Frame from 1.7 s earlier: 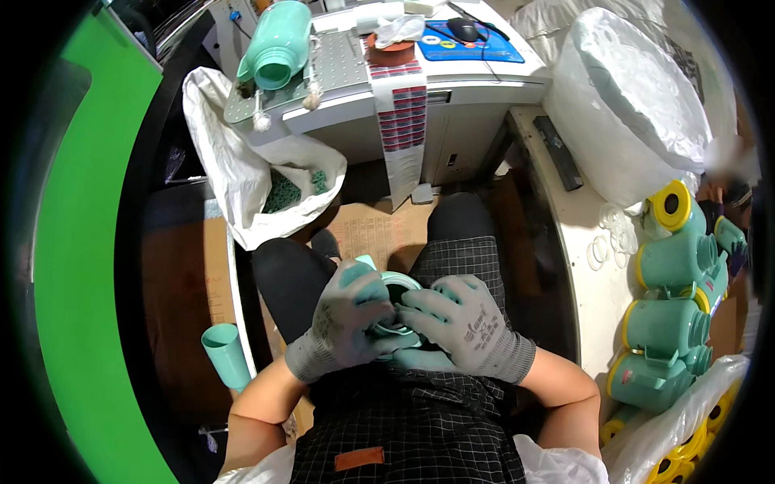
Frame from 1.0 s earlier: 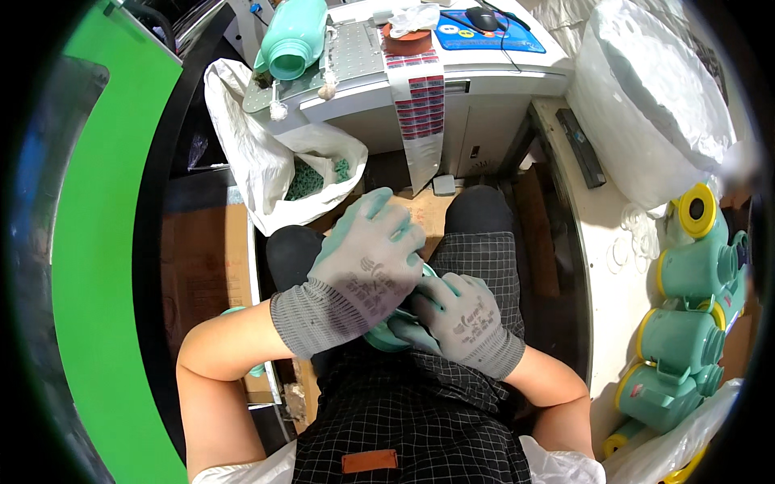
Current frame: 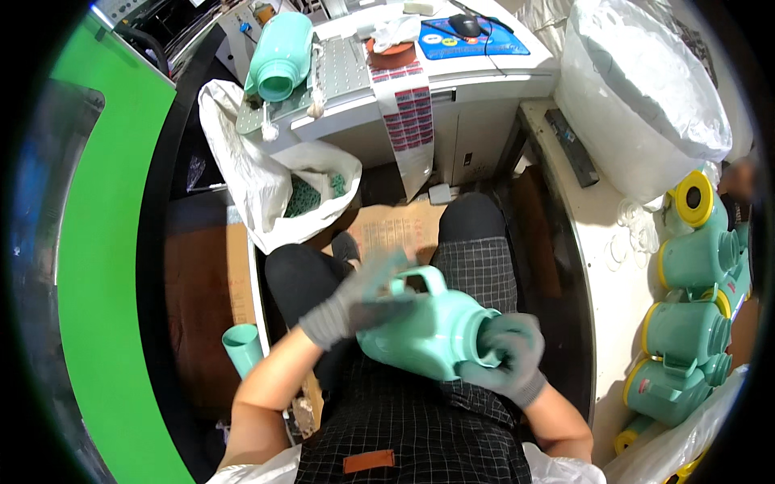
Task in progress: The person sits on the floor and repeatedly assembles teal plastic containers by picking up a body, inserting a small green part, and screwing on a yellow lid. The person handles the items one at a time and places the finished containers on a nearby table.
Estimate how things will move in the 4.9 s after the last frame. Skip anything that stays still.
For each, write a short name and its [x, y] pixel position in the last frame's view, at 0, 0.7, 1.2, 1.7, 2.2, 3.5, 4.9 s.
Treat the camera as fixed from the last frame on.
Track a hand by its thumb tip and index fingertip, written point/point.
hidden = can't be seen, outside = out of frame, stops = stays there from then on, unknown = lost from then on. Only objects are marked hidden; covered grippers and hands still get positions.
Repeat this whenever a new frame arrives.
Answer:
teal plastic jug body: [424, 330] [516, 235] [515, 241] [514, 246] [505, 246] [284, 42] [286, 56]
teal plastic jug body: [281, 54] [281, 54] [281, 54] [281, 54] [281, 54] [309, 321] [402, 352]
strip of red labels: [408, 121] [407, 125] [414, 106] [414, 125] stops
left hand: [420, 308]/[414, 266] [391, 136]/[369, 126] [396, 127]/[390, 117] [445, 202]/[451, 201] [458, 212]/[455, 208] [348, 307]/[330, 258] [367, 297]/[384, 234]
right hand: [459, 361]/[488, 330] [529, 314]/[579, 276] [511, 325]/[565, 287] [507, 329]/[563, 291] [487, 331]/[548, 300] [293, 91]/[271, 56] unknown

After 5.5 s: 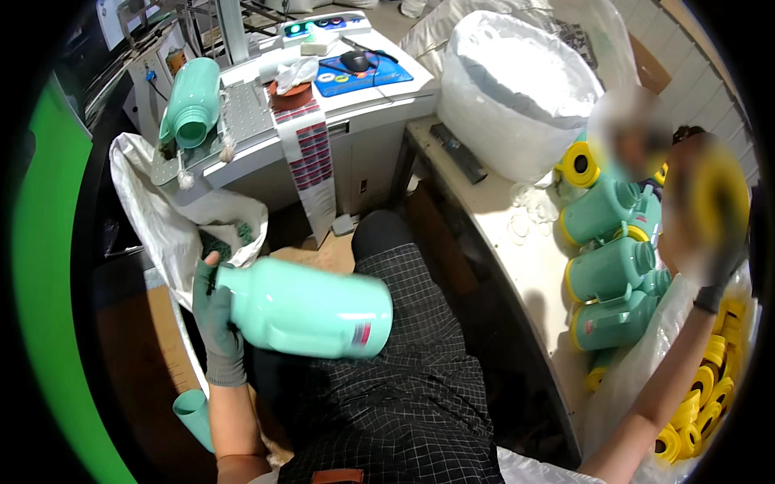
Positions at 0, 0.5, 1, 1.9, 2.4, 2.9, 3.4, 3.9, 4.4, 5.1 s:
teal plastic jug body: [309, 310] [311, 306] [339, 308] [480, 198] [628, 142] hidden hidden hidden hidden hidden
teal plastic jug body: [194, 417] [194, 417] [194, 417] [194, 417] [194, 417] [194, 417] [203, 421] [162, 369] [358, 280] [335, 344]
yellow screw-on lid: [719, 200] [369, 238] [402, 258] [567, 156] [601, 134] hidden hidden hidden hidden hidden
small red label sticker: [361, 334] [322, 263] [345, 260] hidden hidden hidden hidden hidden hidden hidden
small green plastic part: hidden hidden hidden hidden hidden hidden hidden hidden [415, 260] [462, 264]
left hand: [225, 293]/[222, 260] [253, 325]/[270, 321] [269, 324]/[289, 321] [348, 337]/[290, 266] [338, 305]/[335, 279] [294, 328]/[272, 306] [212, 393]/[193, 389] [175, 385]/[167, 379] [294, 327]/[271, 305] [422, 352]/[411, 277]
right hand: [703, 217]/[715, 214] [377, 270]/[380, 224] [414, 295]/[413, 252] [547, 229]/[528, 213] [607, 133]/[616, 143] [483, 195]/[480, 170] [397, 273]/[395, 255] [359, 284]/[364, 257] [395, 275]/[411, 206] [424, 336]/[418, 321]

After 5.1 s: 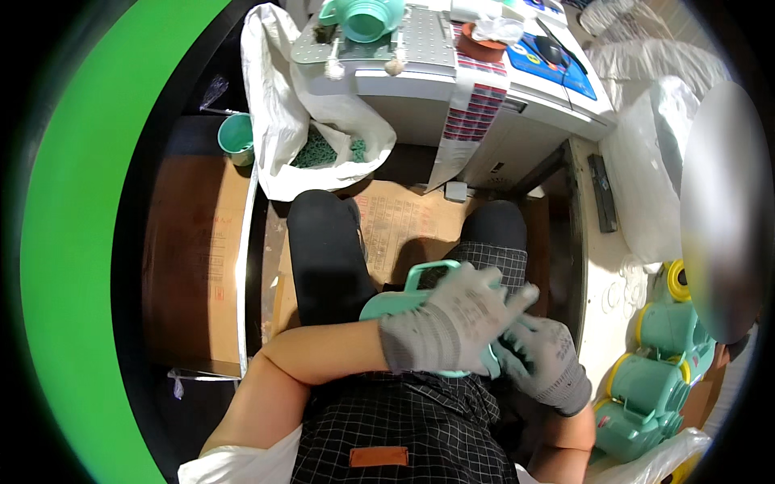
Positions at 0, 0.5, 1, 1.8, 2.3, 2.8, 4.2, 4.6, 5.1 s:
teal plastic jug body: [418, 317] [381, 303] [418, 323] [486, 319] [485, 319] [456, 313] [426, 333] [441, 331] [521, 284]
white sealing ring: hidden hidden hidden hidden [507, 267] [456, 291] [446, 295] hidden hidden
small green plastic part: [580, 312] [613, 339] [470, 213] hidden hidden hidden hidden hidden hidden
left hand: [486, 365]/[522, 290] [471, 326]/[463, 253] [467, 373]/[480, 308] [473, 355]/[495, 298] [482, 338]/[506, 271] [446, 335]/[448, 308] [413, 295]/[421, 281] [455, 307]/[475, 268] [479, 202]/[470, 177]
right hand: [500, 353]/[502, 335] [577, 334]/[591, 309] [457, 212]/[468, 172] [618, 293]/[620, 302] [497, 306]/[509, 289] [441, 353]/[455, 314] [413, 346]/[439, 330] [438, 359]/[471, 348] [564, 348]/[563, 321]

